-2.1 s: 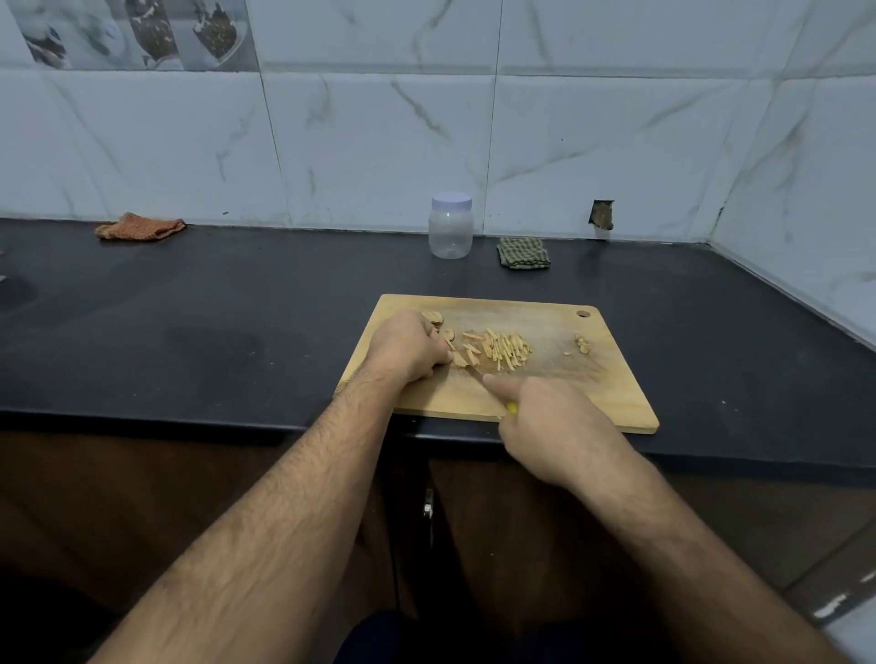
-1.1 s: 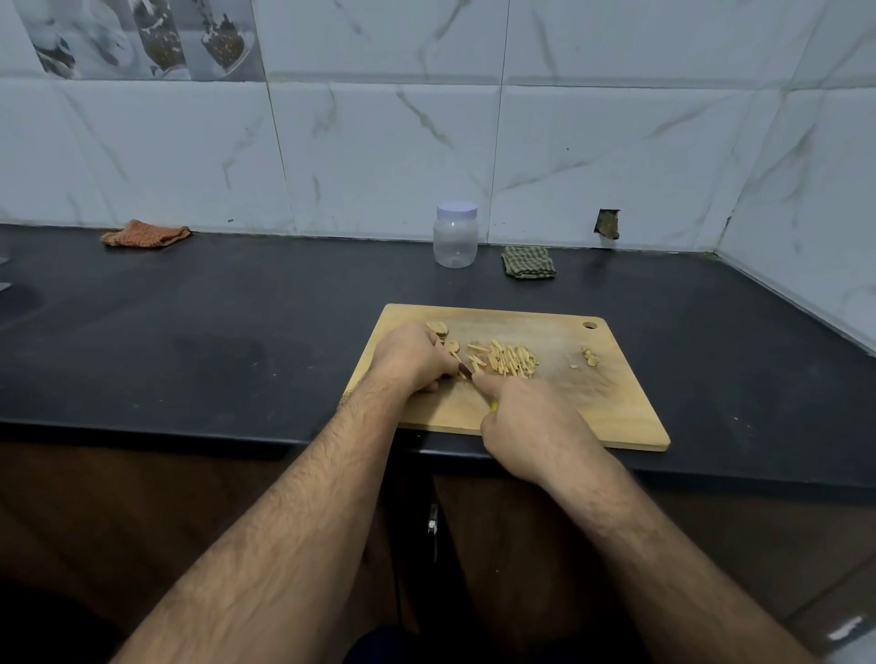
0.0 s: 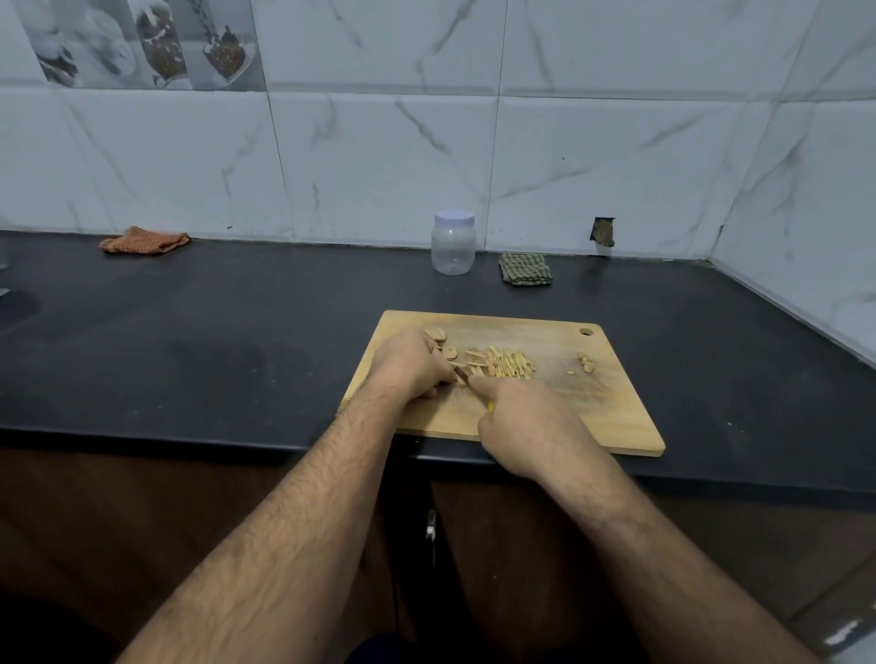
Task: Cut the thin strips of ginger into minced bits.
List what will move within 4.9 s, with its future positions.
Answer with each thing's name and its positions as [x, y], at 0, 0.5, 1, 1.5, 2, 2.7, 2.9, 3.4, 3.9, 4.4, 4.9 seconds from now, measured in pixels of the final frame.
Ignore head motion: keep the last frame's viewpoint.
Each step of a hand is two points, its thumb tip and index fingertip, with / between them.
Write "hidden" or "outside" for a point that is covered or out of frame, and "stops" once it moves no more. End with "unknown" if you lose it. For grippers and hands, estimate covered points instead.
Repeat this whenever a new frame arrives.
small knife with yellow handle: [469, 383] [469, 383] [482, 396] [484, 387] [481, 378] [484, 366] [496, 365] [500, 364] [499, 371] [490, 385] [485, 376]
ginger slice: [450, 353] [450, 353] [450, 353] [450, 353] [450, 353] [450, 353] [450, 353] [463, 346] [462, 359] [461, 373] [467, 375]
left hand: [451, 372]/[448, 376] [450, 369]/[448, 375] [449, 370]/[447, 372] [446, 370]/[446, 376] [419, 351]/[429, 357] [429, 349]/[441, 338] [450, 340]/[458, 349] [447, 344]/[459, 348] [447, 346]/[443, 354] [445, 375]/[458, 369] [473, 379]/[464, 369]
right hand: [498, 413]/[467, 363] [498, 412]/[463, 362] [521, 433]/[476, 375] [510, 414]/[482, 363] [505, 399]/[475, 356] [505, 389]/[480, 359] [514, 387]/[499, 364] [510, 390]/[505, 386] [515, 398]/[511, 404] [507, 412]/[512, 430] [502, 402]/[505, 413]

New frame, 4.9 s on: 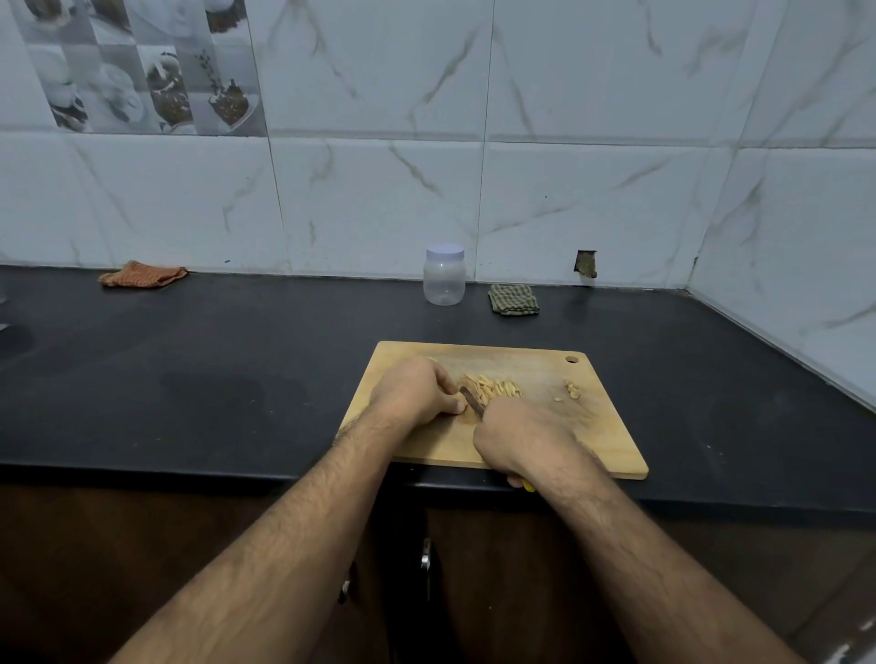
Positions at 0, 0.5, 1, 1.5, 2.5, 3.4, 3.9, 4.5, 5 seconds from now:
small knife with yellow handle: [475, 404] [479, 401] [474, 402] [487, 417] [470, 402] [472, 402] [468, 402] [483, 417] [476, 402]
right hand: [492, 428]/[495, 440] [493, 420]/[495, 427] [489, 421]/[494, 430] [508, 445]/[510, 444] [487, 436]/[490, 436] [490, 431]/[492, 430] [485, 426]/[487, 427] [500, 453]/[503, 450] [493, 428]/[493, 439]

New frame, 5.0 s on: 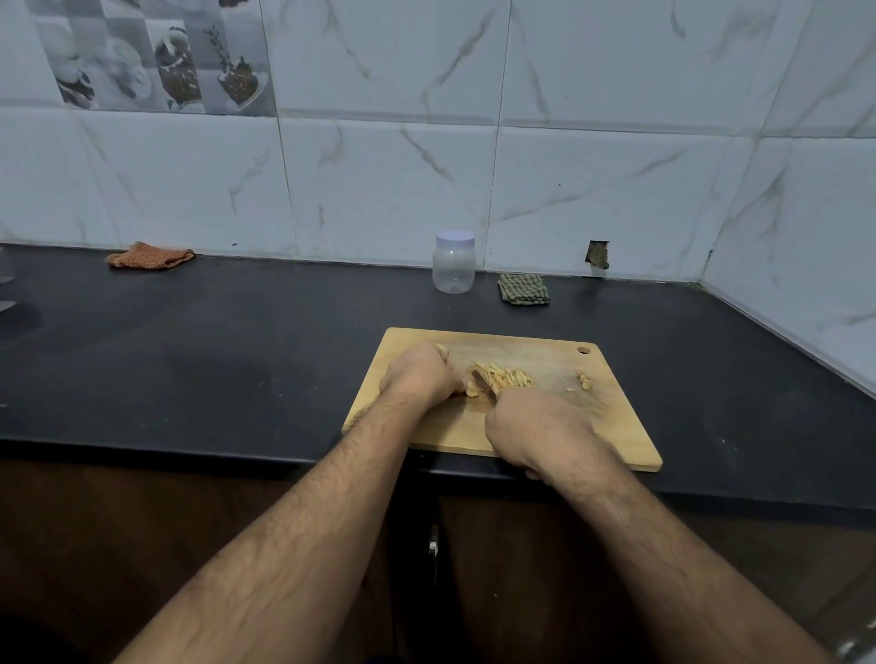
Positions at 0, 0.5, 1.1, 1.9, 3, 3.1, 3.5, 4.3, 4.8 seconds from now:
small knife with yellow handle: [489, 390] [482, 390] [489, 399] [493, 408] [476, 394] [477, 393] [478, 395] [481, 410] [495, 402]
right hand: [506, 417]/[505, 427] [496, 414]/[499, 421] [506, 425]/[508, 429] [510, 439]/[510, 435] [494, 427]/[488, 404] [496, 433]/[498, 413] [497, 444]/[501, 426] [508, 472]/[515, 468] [512, 439]/[517, 449]

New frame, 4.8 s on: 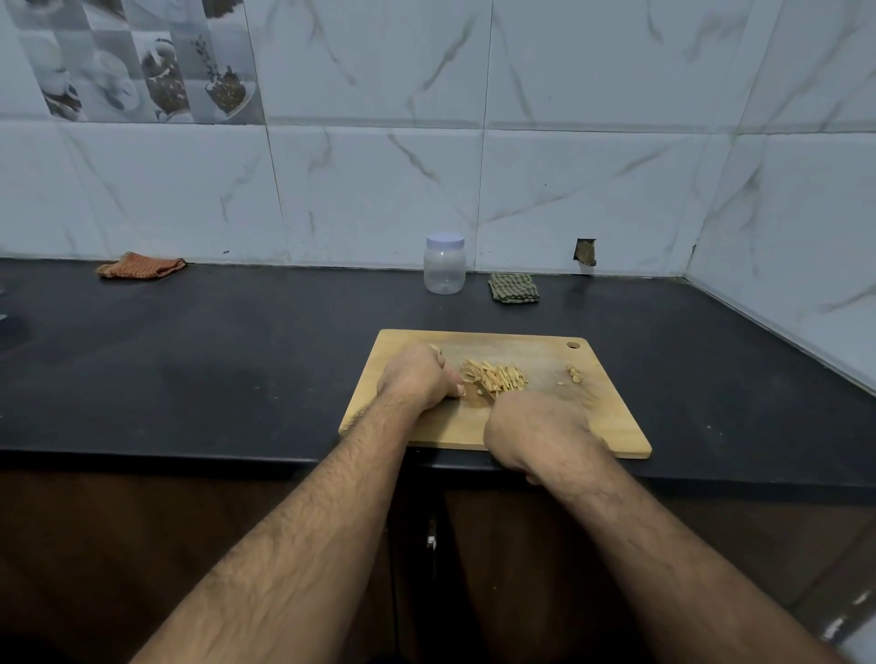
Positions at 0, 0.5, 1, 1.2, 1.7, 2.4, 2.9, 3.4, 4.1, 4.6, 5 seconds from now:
small knife with yellow handle: [487, 397] [472, 393] [470, 393] [479, 407] [473, 395] [469, 392] [477, 409] [476, 399] [466, 383] stops
left hand: [462, 388]/[452, 386] [462, 388]/[448, 387] [463, 386]/[450, 383] [459, 386]/[449, 384] [463, 388]/[448, 382] [463, 386]/[449, 382] [461, 386]/[449, 382] [443, 391]/[445, 394] [423, 360]/[431, 348] [423, 356]/[433, 353] [424, 351]/[420, 348]
right hand: [505, 432]/[510, 441] [487, 428]/[490, 429] [487, 445]/[495, 440] [502, 459]/[503, 449] [492, 433]/[492, 437] [488, 441]/[492, 431] [501, 456]/[501, 450] [494, 435]/[497, 434] [479, 401]/[488, 417] stops

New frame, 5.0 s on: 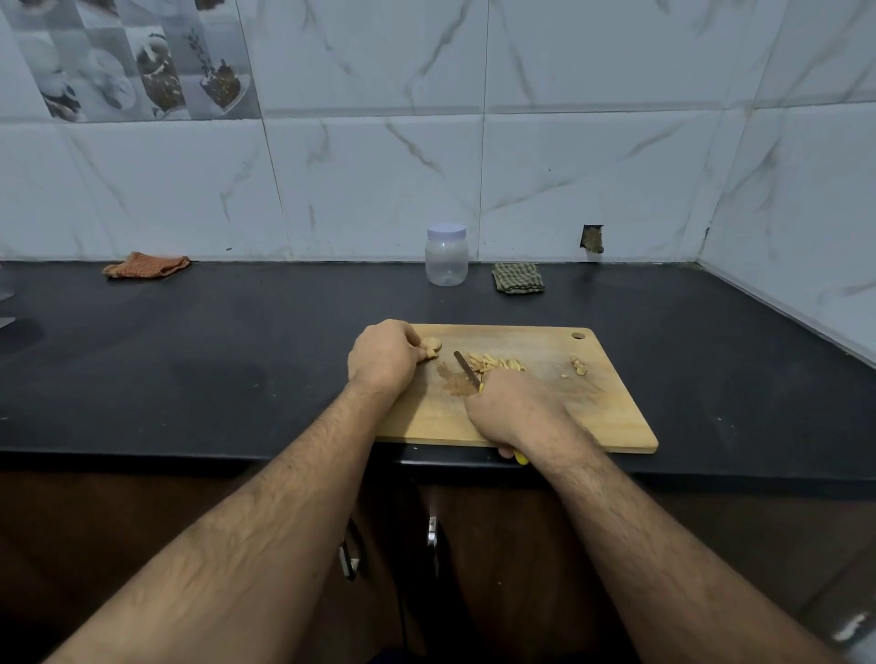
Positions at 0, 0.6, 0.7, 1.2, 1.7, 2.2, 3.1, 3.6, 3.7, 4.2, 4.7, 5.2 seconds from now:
small knife with yellow handle: [469, 372] [470, 374] [470, 373] [470, 373] [468, 374] [466, 372] [473, 383] [469, 383] [467, 381] [477, 388] [468, 384] [475, 393]
ginger slice: [427, 353] [427, 354] [427, 355] [424, 354] [428, 357] [427, 358] [458, 380] stops
left hand: [423, 345]/[419, 341] [423, 350]/[424, 353] [423, 351]/[422, 354] [420, 352]/[418, 355] [428, 351]/[421, 362] [423, 348]/[417, 352] [454, 381]/[457, 381] [453, 375]/[456, 376] stops
right hand: [478, 395]/[485, 409] [475, 393]/[484, 409] [475, 394]/[484, 408] [478, 395]/[485, 408] [474, 396]/[484, 411] [479, 399]/[483, 412] [493, 412]/[492, 418] [487, 407]/[490, 409] [487, 410]/[488, 411] [494, 424]/[498, 421] [482, 409]/[490, 413] [497, 437]/[497, 432]

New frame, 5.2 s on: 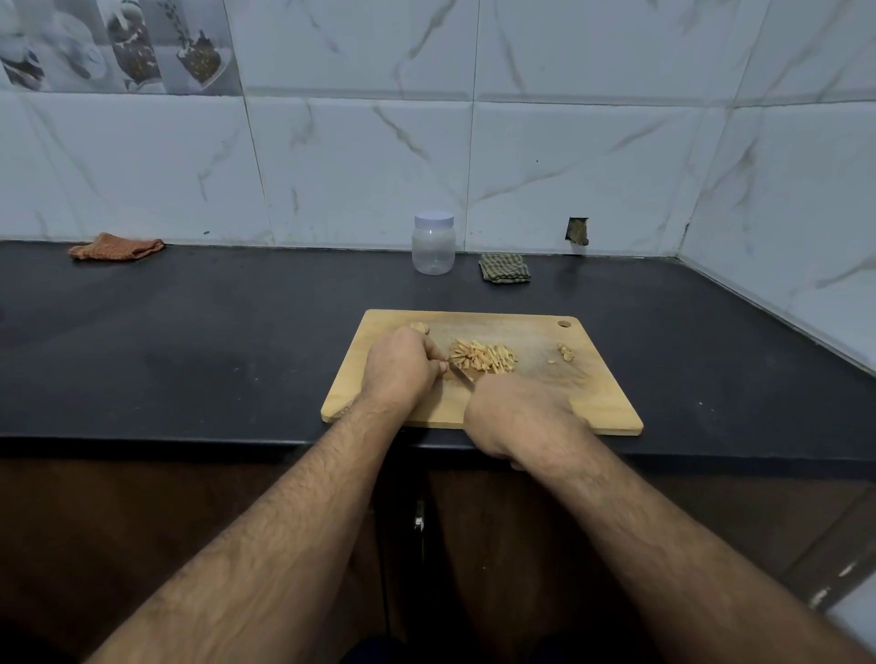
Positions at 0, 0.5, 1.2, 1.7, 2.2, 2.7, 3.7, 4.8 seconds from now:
left hand: [441, 360]/[443, 361] [442, 361]/[442, 363] [441, 363]/[440, 363] [439, 365]/[439, 369] [441, 363]/[437, 366] [420, 361]/[434, 361] [415, 341]/[425, 345] [438, 367]/[444, 367]
right hand: [486, 421]/[486, 417] [473, 397]/[476, 405] [490, 413]/[492, 416] [472, 398]/[473, 400] [486, 425]/[487, 416] [476, 398]/[476, 401] [471, 382]/[484, 406] [479, 388]/[483, 392]

